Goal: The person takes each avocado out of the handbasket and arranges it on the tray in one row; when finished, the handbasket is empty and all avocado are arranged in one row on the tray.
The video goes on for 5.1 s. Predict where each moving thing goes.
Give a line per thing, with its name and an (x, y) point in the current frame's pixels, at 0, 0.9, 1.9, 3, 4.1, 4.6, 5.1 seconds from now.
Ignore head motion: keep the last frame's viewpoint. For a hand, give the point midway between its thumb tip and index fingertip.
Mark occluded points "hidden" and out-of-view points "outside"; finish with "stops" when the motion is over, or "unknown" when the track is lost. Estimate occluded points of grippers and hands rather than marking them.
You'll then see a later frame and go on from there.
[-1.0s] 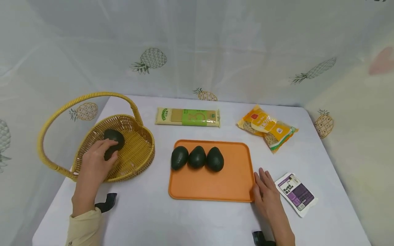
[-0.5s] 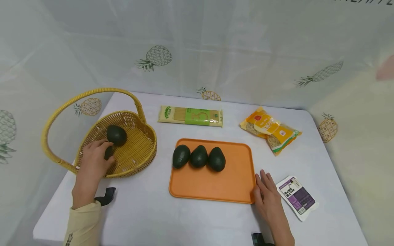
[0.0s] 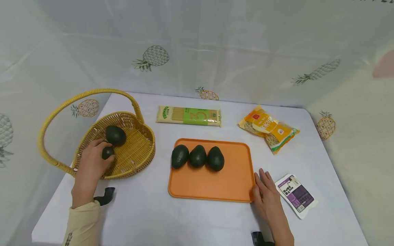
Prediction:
dark green avocado: (105, 154) (110, 153) (127, 144) (151, 143) (183, 145) (199, 149) (209, 150)
left hand: (110, 153) (113, 152) (130, 147) (155, 149) (189, 155) (206, 158) (216, 159)

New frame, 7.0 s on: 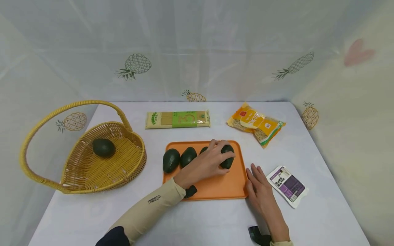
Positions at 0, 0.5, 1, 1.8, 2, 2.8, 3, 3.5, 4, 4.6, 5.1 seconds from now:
left hand: (234, 165) (234, 163) (232, 164) (234, 165) (233, 162) (214, 155) (206, 150) (188, 148) (169, 145) (126, 141) (100, 133)

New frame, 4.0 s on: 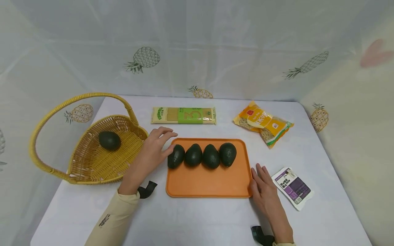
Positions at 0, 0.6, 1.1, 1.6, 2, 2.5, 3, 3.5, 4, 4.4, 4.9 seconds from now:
dark green avocado: (110, 141) (110, 141) (110, 141) (110, 140) (110, 140) (112, 139) (113, 136) (117, 132) (125, 132) (137, 132) (160, 132)
left hand: (175, 141) (133, 135) (107, 126) (113, 128) (113, 136) (113, 141) (114, 137) (118, 133) (127, 134) (139, 135) (163, 135)

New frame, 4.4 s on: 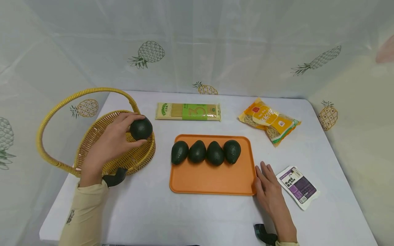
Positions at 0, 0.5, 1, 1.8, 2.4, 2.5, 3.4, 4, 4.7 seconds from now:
dark green avocado: (141, 128) (164, 129) (182, 131) (206, 136) (226, 141) (231, 143) (254, 152) (253, 154) (251, 153)
left hand: (143, 131) (167, 132) (185, 134) (211, 140) (233, 146) (238, 148) (259, 160) stops

